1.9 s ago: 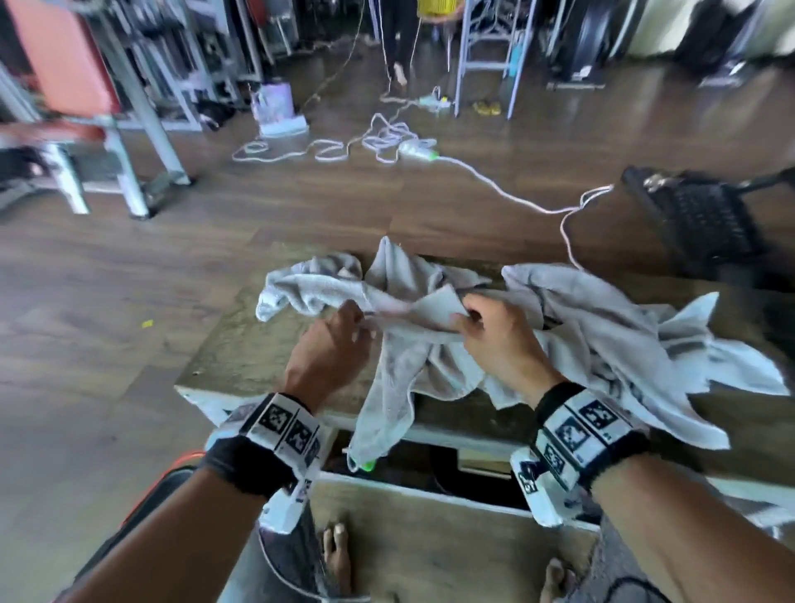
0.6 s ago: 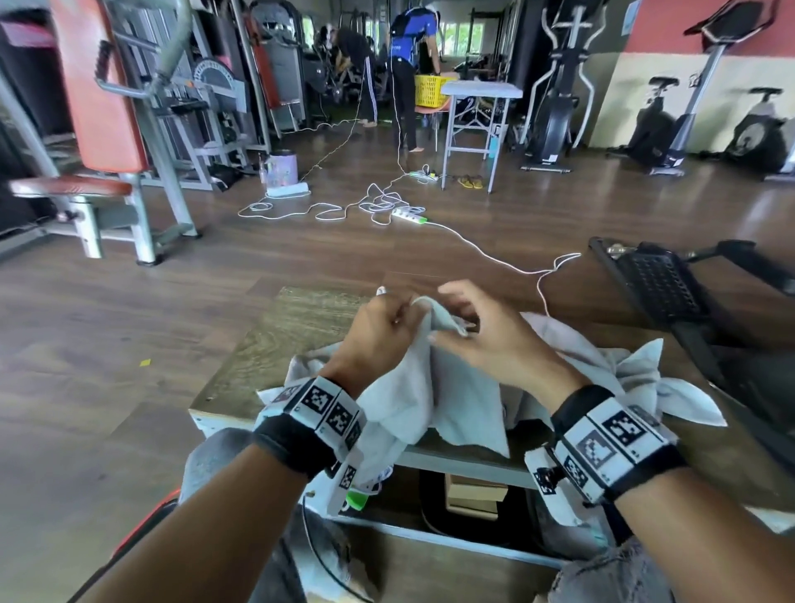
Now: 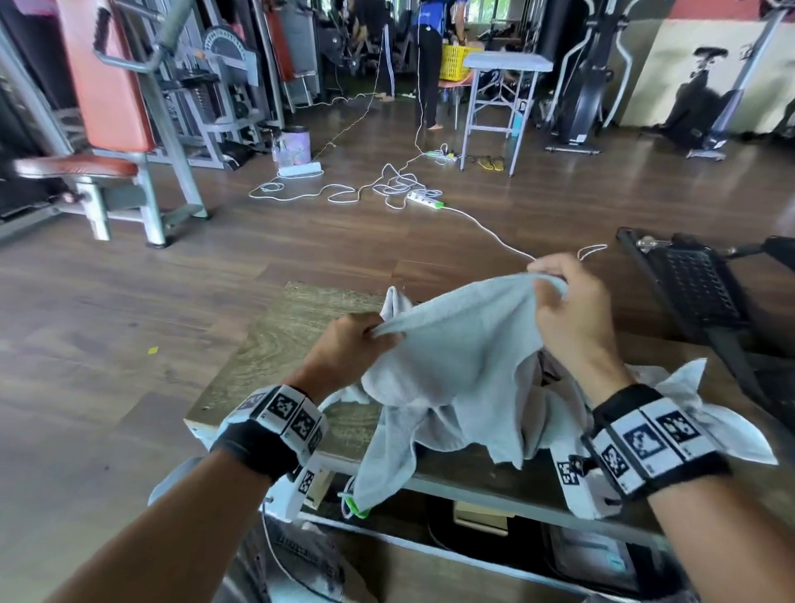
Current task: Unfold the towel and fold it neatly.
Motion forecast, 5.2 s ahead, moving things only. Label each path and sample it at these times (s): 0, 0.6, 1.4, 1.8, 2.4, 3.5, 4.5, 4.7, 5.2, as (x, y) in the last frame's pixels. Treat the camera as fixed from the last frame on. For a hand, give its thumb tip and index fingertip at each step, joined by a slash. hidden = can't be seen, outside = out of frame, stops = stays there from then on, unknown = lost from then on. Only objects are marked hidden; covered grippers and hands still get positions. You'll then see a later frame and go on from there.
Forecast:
grey towel with checkered stripe: (462, 354) (461, 351) (489, 363) (461, 383) (482, 415) (499, 458) (516, 334) (483, 373) (479, 435)
left hand: (398, 335)/(377, 348) (377, 321)/(377, 326) (399, 336)/(392, 347) (470, 314)/(459, 331) (501, 353)/(483, 353) (439, 448)/(417, 441) (474, 318)/(471, 317) (452, 339)/(440, 352) (466, 408)/(466, 418)
right hand: (541, 286)/(532, 267) (532, 281)/(538, 286) (583, 289)/(572, 287) (477, 355)/(483, 332) (498, 371)/(505, 350) (586, 475)/(613, 492) (549, 312)/(533, 303) (540, 341)/(533, 344) (512, 398)/(512, 413)

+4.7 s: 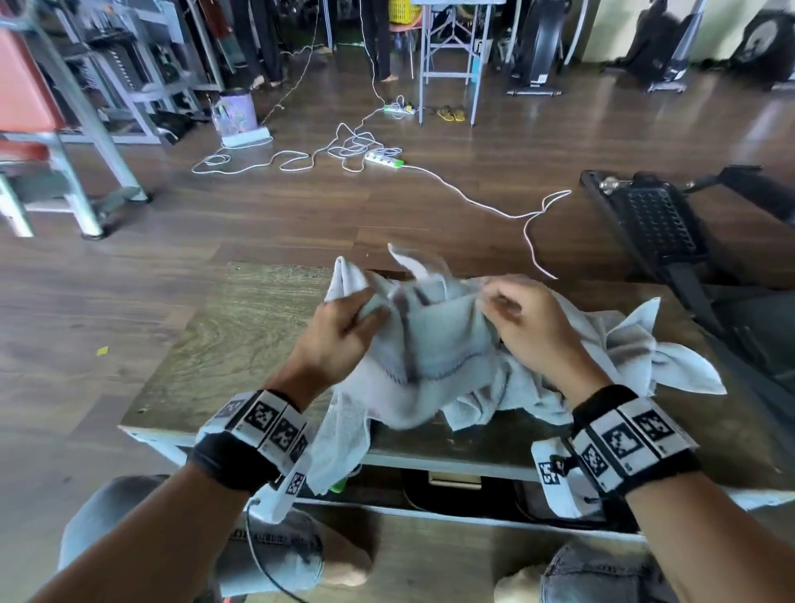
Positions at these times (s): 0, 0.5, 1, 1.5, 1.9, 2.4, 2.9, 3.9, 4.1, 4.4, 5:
grey towel with checkered stripe: (422, 342) (432, 404) (435, 276) (399, 187) (392, 198) (377, 244) (382, 290) (386, 342) (391, 361) (392, 348) (406, 356)
left hand: (385, 309)/(375, 325) (416, 378)/(419, 388) (408, 244)/(409, 250) (318, 128)/(321, 131) (314, 148)/(321, 153) (268, 228)/(264, 243) (209, 214)/(205, 271) (315, 252)/(307, 270) (328, 283)/(322, 299) (319, 284)/(314, 274) (419, 261)/(407, 262)
right hand: (481, 300)/(474, 305) (464, 362)/(465, 377) (438, 221)/(435, 231) (489, 123)/(486, 136) (484, 159)/(480, 170) (484, 230)/(487, 243) (589, 185)/(580, 216) (457, 259)/(461, 269) (447, 285)/(450, 293) (445, 263)/(444, 267) (436, 272)/(432, 250)

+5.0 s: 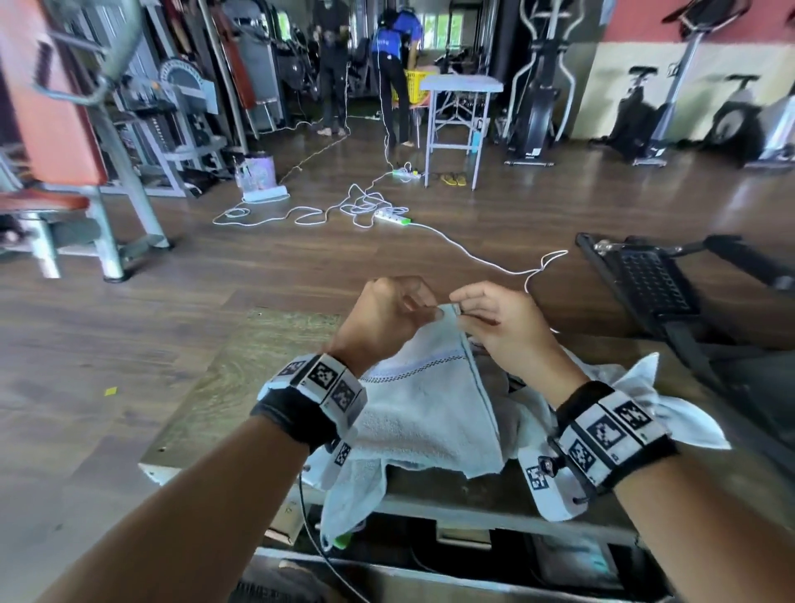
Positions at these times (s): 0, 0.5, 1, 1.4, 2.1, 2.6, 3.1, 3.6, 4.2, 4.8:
grey towel with checkered stripe: (429, 398) (429, 413) (433, 407) (440, 371) (440, 357) (417, 333) (411, 333) (409, 337) (420, 315) (412, 416)
left hand: (442, 312)/(431, 313) (441, 325)/(435, 327) (447, 336)/(434, 333) (426, 335)/(402, 342) (345, 303)/(322, 315) (329, 271)/(322, 260) (313, 253)/(310, 254) (319, 264)/(313, 258) (310, 304)/(310, 303) (325, 387)/(323, 387)
right hand: (456, 322)/(453, 303) (460, 329)/(453, 317) (461, 306)/(451, 295) (511, 263)/(497, 254) (577, 246)/(553, 239) (560, 250)/(546, 248) (550, 255)/(540, 252) (540, 263)/(522, 267) (542, 312)/(529, 312) (500, 377)/(489, 379)

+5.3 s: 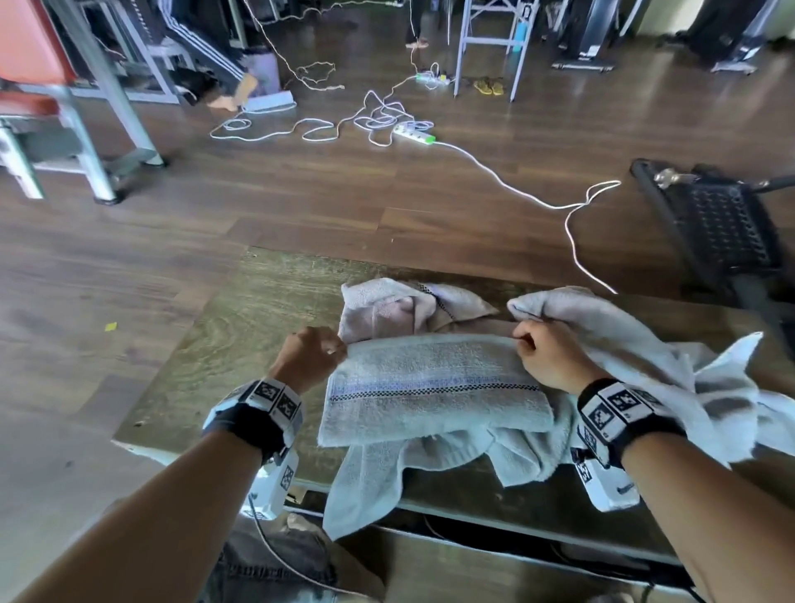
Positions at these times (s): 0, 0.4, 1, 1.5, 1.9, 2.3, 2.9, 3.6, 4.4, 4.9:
grey towel with checkered stripe: (431, 388) (432, 387) (449, 332) (439, 410) (443, 415) (442, 409) (437, 410) (431, 407) (502, 409) (500, 407)
left hand: (345, 349)/(344, 351) (344, 353)/(344, 346) (317, 364)/(314, 365) (344, 427)/(327, 439) (328, 426)/(303, 457) (391, 406)/(389, 386) (434, 402)/(421, 357) (374, 396)/(326, 369) (530, 379)/(504, 350) (514, 472)/(503, 413)
right hand: (520, 341)/(514, 343) (524, 338)/(516, 328) (583, 382)/(579, 365) (551, 443)/(563, 462) (568, 444)/(582, 467) (499, 415)/(500, 395) (450, 404)/(457, 360) (464, 403)/(486, 358) (559, 372)/(549, 414) (536, 413)/(548, 390)

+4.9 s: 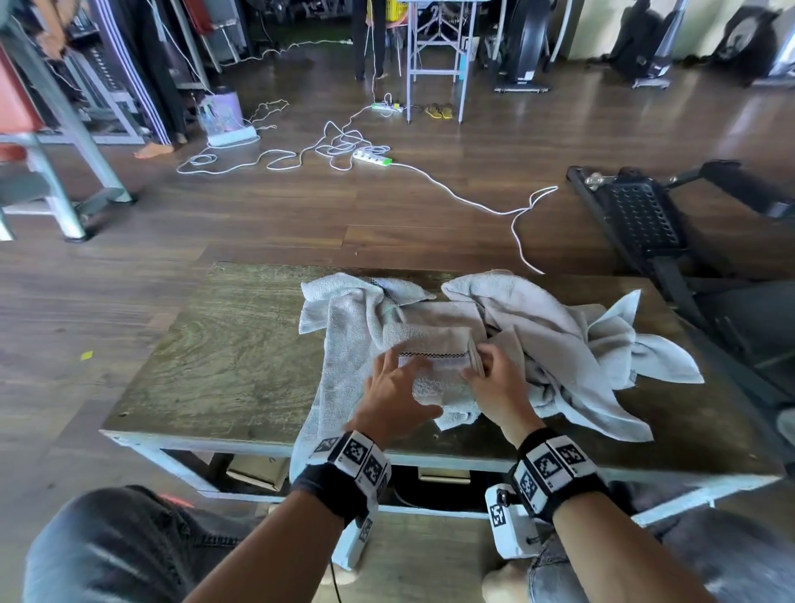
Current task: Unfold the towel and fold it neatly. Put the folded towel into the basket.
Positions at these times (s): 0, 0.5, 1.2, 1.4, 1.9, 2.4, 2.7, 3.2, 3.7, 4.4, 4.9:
grey towel with checkered stripe: (431, 363) (432, 357) (438, 359) (433, 358) (425, 359) (423, 356) (442, 335) (397, 340) (264, 441) outside outside
left hand: (441, 410)/(432, 366) (461, 373)/(463, 380) (444, 368)/(444, 358) (440, 380)/(436, 354) (401, 347)/(387, 339) (422, 344)/(415, 354) (443, 320)/(427, 319) (376, 323)/(360, 325) (179, 435)/(191, 427) outside outside
right hand: (461, 365)/(471, 348) (489, 381)/(475, 375) (491, 385)/(490, 390) (478, 368)/(478, 363) (438, 366)/(446, 338) (441, 383)/(441, 352) (476, 314)/(473, 311) (435, 312)/(467, 289) (297, 408)/(319, 360) outside outside

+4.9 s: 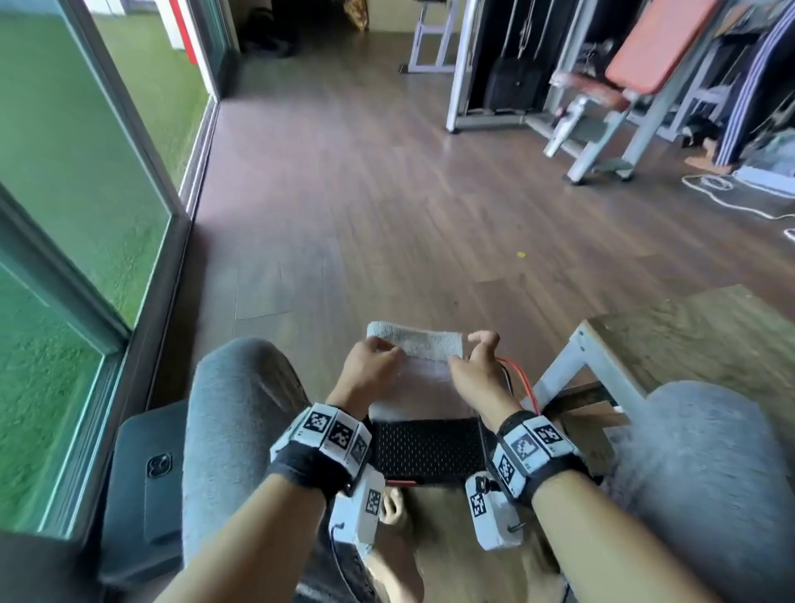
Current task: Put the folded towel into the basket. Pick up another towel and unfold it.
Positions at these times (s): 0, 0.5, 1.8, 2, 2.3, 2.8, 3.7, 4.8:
grey towel with checkered stripe: (416, 369) (423, 420) (400, 423) (404, 417) (423, 432) (423, 432) hidden hidden
left hand: (403, 350)/(405, 353) (402, 404)/(407, 411) (384, 442)/(386, 441) (404, 414)/(404, 422) (435, 372)/(431, 380) (522, 322)/(518, 337) outside outside
right hand: (460, 357)/(470, 342) (450, 408)/(443, 405) (415, 436)/(417, 446) (429, 423)/(431, 432) (455, 363)/(460, 378) (543, 308)/(526, 315) outside outside

